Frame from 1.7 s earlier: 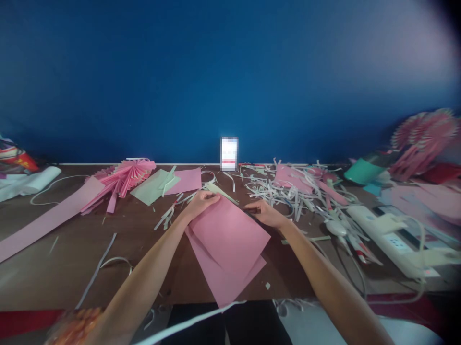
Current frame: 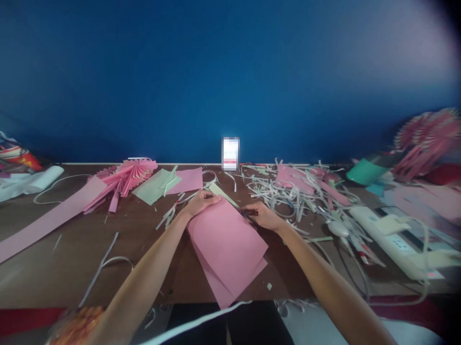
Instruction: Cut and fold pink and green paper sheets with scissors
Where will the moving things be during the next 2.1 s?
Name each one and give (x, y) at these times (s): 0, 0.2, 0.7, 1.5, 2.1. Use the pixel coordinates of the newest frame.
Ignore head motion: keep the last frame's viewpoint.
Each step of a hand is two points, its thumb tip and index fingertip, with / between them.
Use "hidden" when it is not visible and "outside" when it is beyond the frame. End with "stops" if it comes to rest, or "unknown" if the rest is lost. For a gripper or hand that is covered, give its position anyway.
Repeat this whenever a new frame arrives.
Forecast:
pink paper sheet with green edging: (228, 241) (228, 243) (227, 245) (228, 249) (227, 251)

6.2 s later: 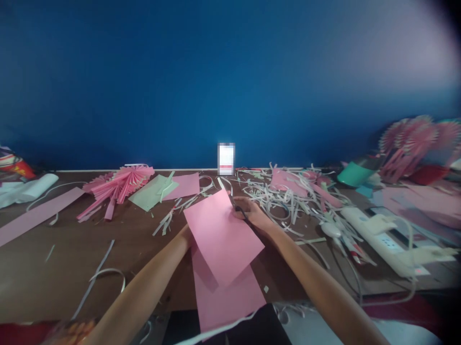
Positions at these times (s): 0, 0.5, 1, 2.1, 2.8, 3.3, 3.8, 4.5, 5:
pink paper sheet with green edging: (223, 235) (225, 239) (204, 234) (216, 237) (218, 236) (220, 237) (218, 236) stops
right hand: (236, 214)/(236, 199) (236, 214)/(235, 198) (239, 211)/(235, 204) (242, 217)/(238, 214) (237, 218)/(233, 216) stops

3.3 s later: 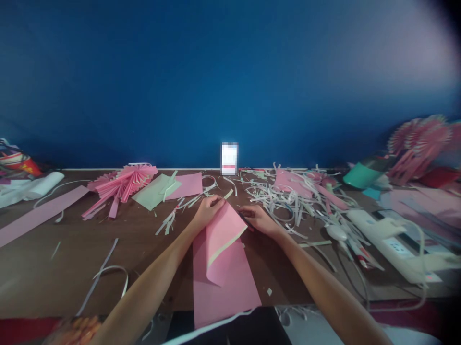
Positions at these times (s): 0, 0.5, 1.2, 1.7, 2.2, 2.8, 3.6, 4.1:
pink paper sheet with green edging: (223, 238) (221, 237) (219, 238) (219, 239) (218, 239) (224, 243) (254, 213) (238, 212)
black-handled scissors: (247, 220) (244, 219) (243, 218) (242, 218) (242, 218) (243, 209) (284, 189) (271, 193)
left hand: (224, 200)/(226, 204) (224, 200)/(224, 205) (221, 200)/(224, 204) (221, 200)/(222, 205) (222, 199)/(222, 205) (231, 205)/(229, 196) (220, 200)/(223, 201) (213, 194)/(213, 199)
right hand: (241, 219)/(235, 216) (240, 219)/(233, 215) (239, 221)/(234, 215) (239, 222)/(233, 214) (239, 218)/(234, 212) (236, 217)/(240, 204) (274, 190)/(276, 185) (263, 197)/(268, 189)

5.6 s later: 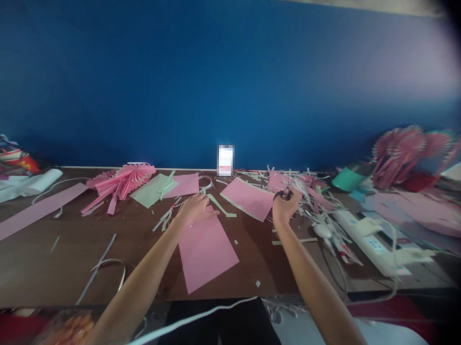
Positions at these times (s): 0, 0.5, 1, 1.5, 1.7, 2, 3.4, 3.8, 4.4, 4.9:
plain pink paper sheet: (205, 249) (212, 243) (211, 194) (224, 218) (224, 224) (221, 219) (232, 200) (233, 198) (233, 201) (238, 193)
black-handled scissors: (287, 193) (246, 198) (251, 190) (244, 201) (241, 204) hidden hidden hidden hidden hidden
left hand: (215, 211)/(209, 204) (211, 212)/(208, 199) (193, 188)/(190, 191) (204, 193)/(202, 197) (208, 195)/(206, 196) (207, 194)/(206, 194) (216, 204)/(216, 202) (211, 200)/(212, 202) (217, 207)/(216, 209) (197, 199)/(195, 201)
right hand: (282, 193)/(289, 188) (248, 203)/(250, 190) (252, 198)/(254, 193) (246, 206)/(240, 203) (244, 207)/(238, 202) (248, 206)/(238, 203) (254, 196)/(254, 196) (254, 195)/(256, 197) (253, 196)/(253, 197) (263, 193)/(263, 193)

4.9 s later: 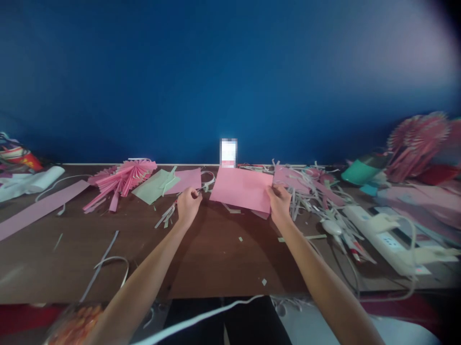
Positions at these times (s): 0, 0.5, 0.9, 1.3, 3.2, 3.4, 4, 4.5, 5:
plain pink paper sheet: (242, 190) (243, 188) (234, 200) (230, 204) (232, 218) (236, 221) (230, 235) (228, 246) (228, 251)
left hand: (199, 195)/(197, 197) (196, 195)/(198, 189) (193, 190)/(195, 187) (209, 193)/(207, 193) (214, 199)/(214, 200) (215, 199)/(216, 199) (214, 211)/(226, 206) (216, 212)/(228, 212) (228, 222)/(234, 210)
right hand: (268, 188)/(268, 189) (270, 187)/(271, 188) (257, 191)/(257, 192) (259, 190)/(255, 190) (291, 186)/(295, 181) unknown

